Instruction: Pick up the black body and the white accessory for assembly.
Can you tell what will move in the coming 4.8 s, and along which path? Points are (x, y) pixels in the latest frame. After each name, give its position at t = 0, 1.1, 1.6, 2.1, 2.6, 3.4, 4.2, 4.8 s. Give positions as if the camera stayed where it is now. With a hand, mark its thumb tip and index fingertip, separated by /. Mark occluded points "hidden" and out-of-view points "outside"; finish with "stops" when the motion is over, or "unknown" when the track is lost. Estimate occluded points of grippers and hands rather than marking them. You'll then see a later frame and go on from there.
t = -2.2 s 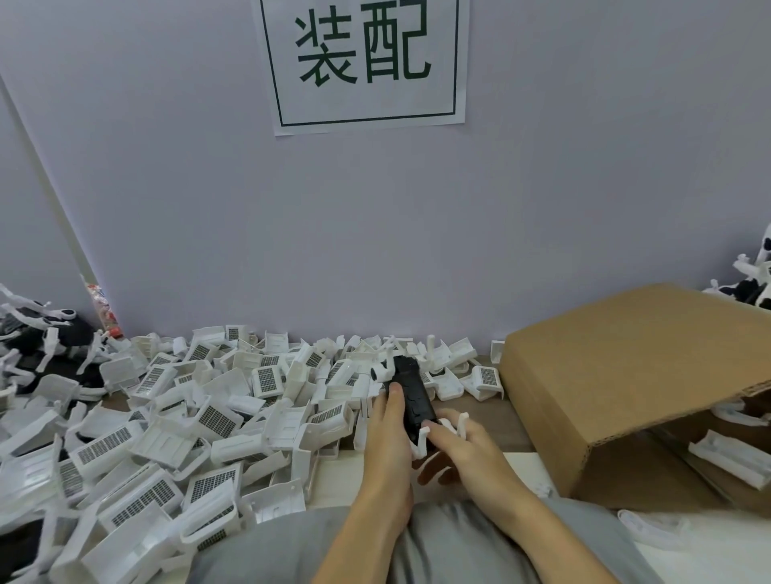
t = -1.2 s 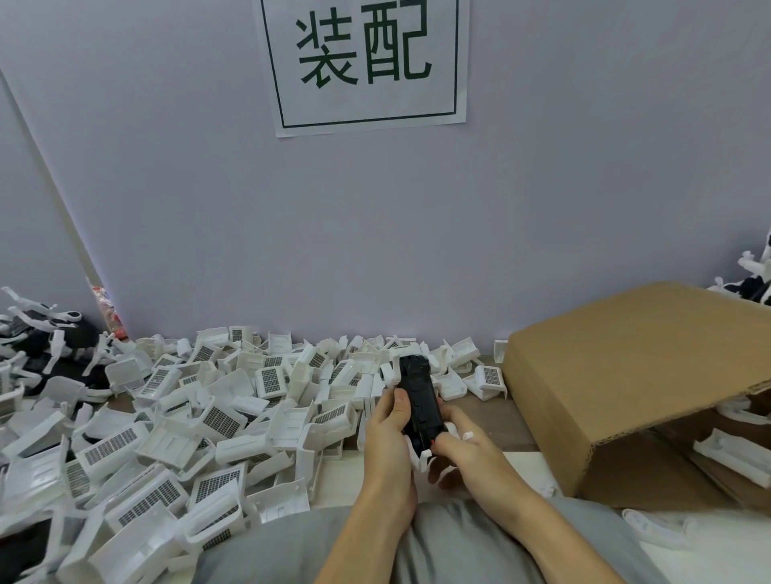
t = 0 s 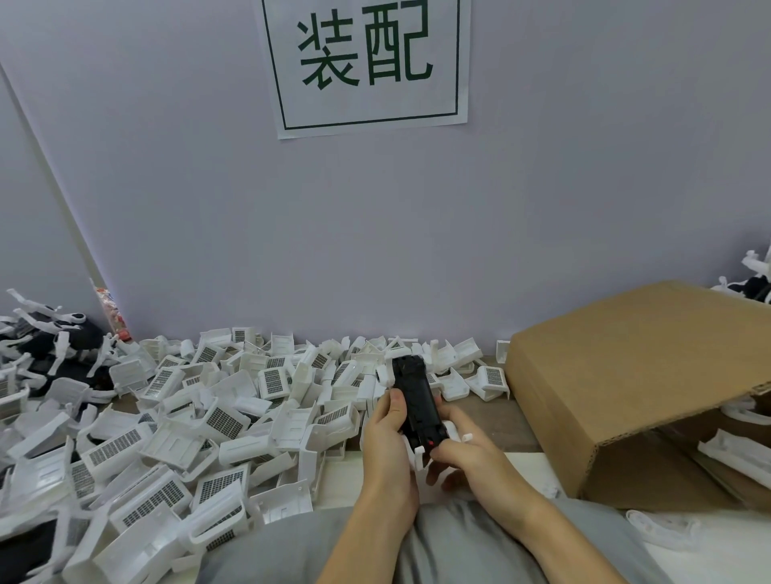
black toy body with white legs: (418, 402) (343, 378) (335, 384) (350, 389) (420, 407) (422, 408) (421, 406) (439, 424)
white cover with grid panel: hidden (382, 436) (382, 436) (430, 418) (468, 416) (466, 403) (424, 405) (439, 427)
left hand: (398, 392)/(422, 386) (349, 356)/(359, 353) (322, 354)/(336, 358) (348, 361)/(356, 366) (441, 407)/(431, 400) (428, 399)/(428, 388) (423, 389)/(430, 384) (435, 388)/(451, 404)
right hand: (429, 453)/(411, 420) (441, 431)/(425, 417) (398, 438)/(381, 426) (438, 419)/(427, 428) (478, 421)/(473, 392) (447, 412)/(466, 384) (423, 420)/(436, 389) (448, 401)/(433, 402)

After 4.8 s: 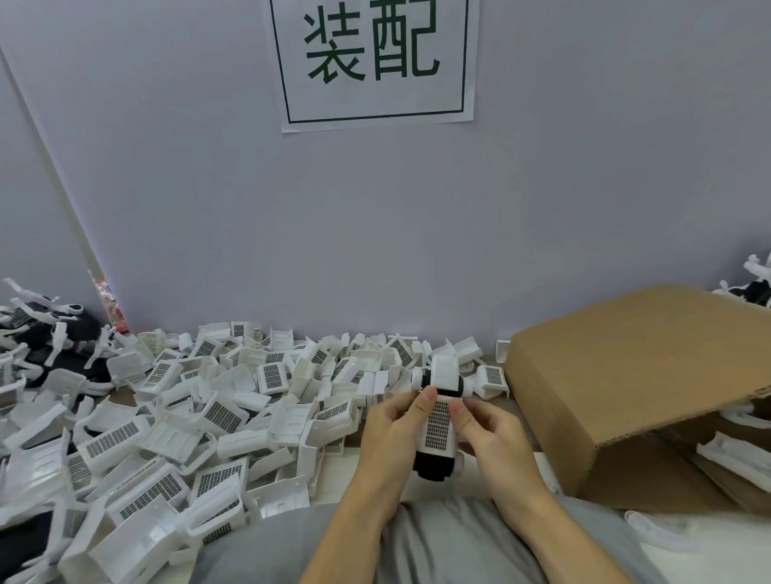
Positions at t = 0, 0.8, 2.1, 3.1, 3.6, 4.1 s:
black toy body with white legs: (440, 421) (431, 413) (430, 382) (447, 405) (450, 407) (459, 408)
white cover with grid panel: (438, 425) (430, 409) (430, 373) (455, 389) (454, 385) (453, 399)
left hand: (437, 386)/(452, 402) (426, 392)/(439, 395) (428, 375)/(442, 375) (420, 369)/(414, 349) (422, 366)/(446, 381) (434, 391)/(429, 387)
right hand: (449, 399)/(434, 400) (437, 404)/(420, 422) (418, 417)/(444, 370) (490, 392)/(468, 389) (483, 395)/(456, 393) (479, 393)/(486, 372)

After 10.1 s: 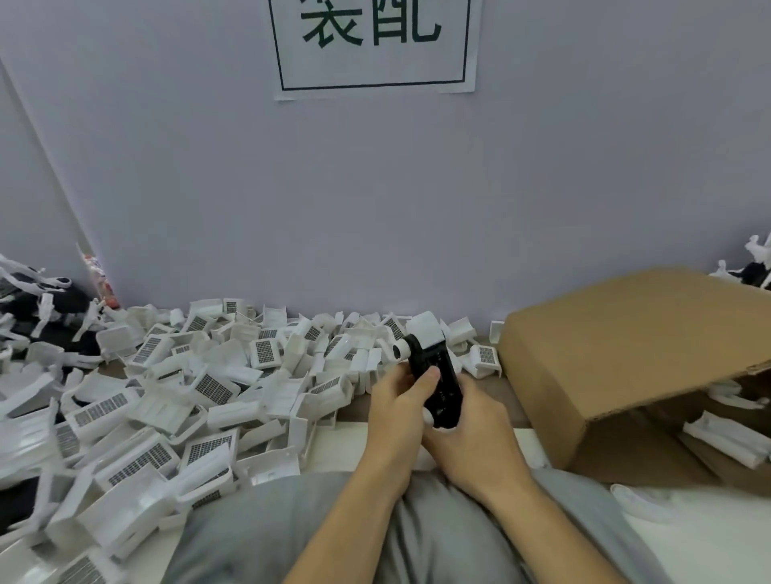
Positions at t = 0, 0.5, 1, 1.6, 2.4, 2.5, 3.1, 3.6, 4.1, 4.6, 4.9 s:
black toy body with white legs: (435, 376) (438, 375) (464, 379) (468, 382) (425, 360) (399, 362) (385, 384) (409, 383) (414, 380) stops
left hand: (434, 369)/(444, 359) (439, 373)/(443, 359) (437, 402)/(459, 404) (442, 404)/(463, 384) (422, 369)/(431, 356) (389, 356)/(404, 351) (387, 357)/(392, 357) (402, 360)/(420, 358) (404, 360)/(417, 350) (410, 363)/(420, 354) (410, 363)/(421, 355)
right hand: (413, 417)/(428, 390) (416, 414)/(423, 387) (436, 387)/(462, 356) (449, 369)/(459, 365) (444, 372)/(468, 344) (450, 372)/(461, 350) (447, 398)/(435, 376) (422, 400)/(413, 393) (423, 412)/(415, 402) (431, 401)/(416, 405) (425, 405)/(415, 399)

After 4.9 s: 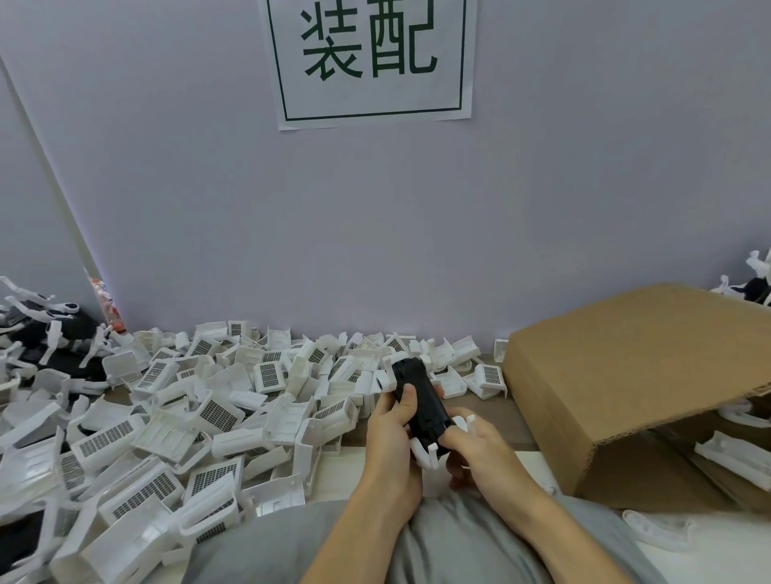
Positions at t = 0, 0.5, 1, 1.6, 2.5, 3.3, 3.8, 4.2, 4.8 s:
black toy body with white legs: (422, 403) (421, 403) (421, 404) (419, 402) (307, 359) (315, 369) (345, 370) (403, 386) (422, 394)
white cover with grid panel: hidden hidden hidden hidden hidden hidden (438, 390) (464, 392) (451, 395)
left hand: (414, 386)/(425, 378) (414, 387)/(425, 381) (414, 385)/(425, 379) (412, 382)/(423, 380) (312, 330)/(318, 331) (318, 339)/(313, 349) (341, 347)/(347, 345) (426, 379)/(400, 368) (417, 399)/(418, 380)
right hand: (430, 430)/(420, 423) (437, 434)/(422, 428) (434, 436)/(422, 424) (436, 438)/(429, 438) (413, 434)/(408, 424) (344, 428)/(357, 423) (433, 402)/(436, 394) (457, 403)/(456, 390) (443, 403)/(459, 379)

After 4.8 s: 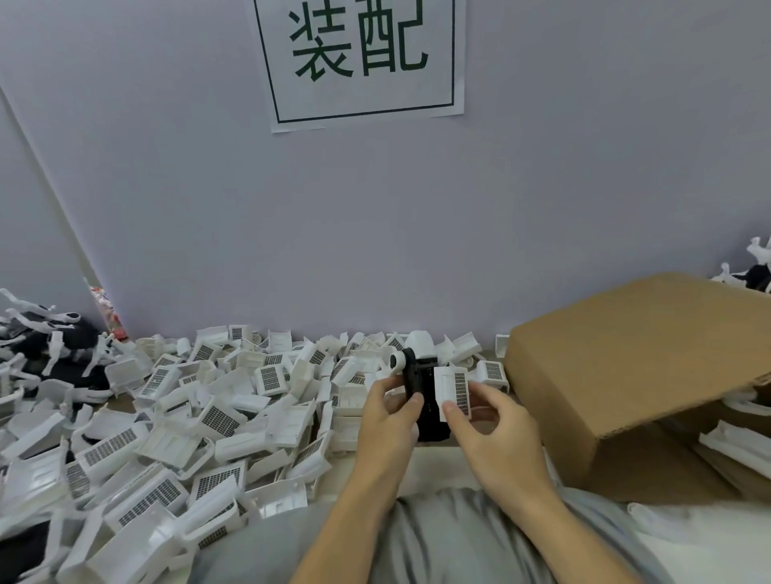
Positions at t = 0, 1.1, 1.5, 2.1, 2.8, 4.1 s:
black toy body with white legs: (423, 393) (443, 396) (434, 401) (448, 414) (446, 421) (440, 401)
white cover with grid panel: (452, 393) (450, 393) (439, 402) (447, 420) (445, 426) (438, 397)
left hand: (419, 398)/(419, 379) (441, 395)/(454, 392) (436, 396)/(447, 389) (441, 394)/(455, 399) (438, 395)/(453, 413) (437, 393)/(447, 396)
right hand: (444, 401)/(459, 377) (438, 403)/(443, 390) (427, 413)/(435, 410) (451, 395)/(434, 405) (451, 399)/(438, 409) (448, 395)/(431, 398)

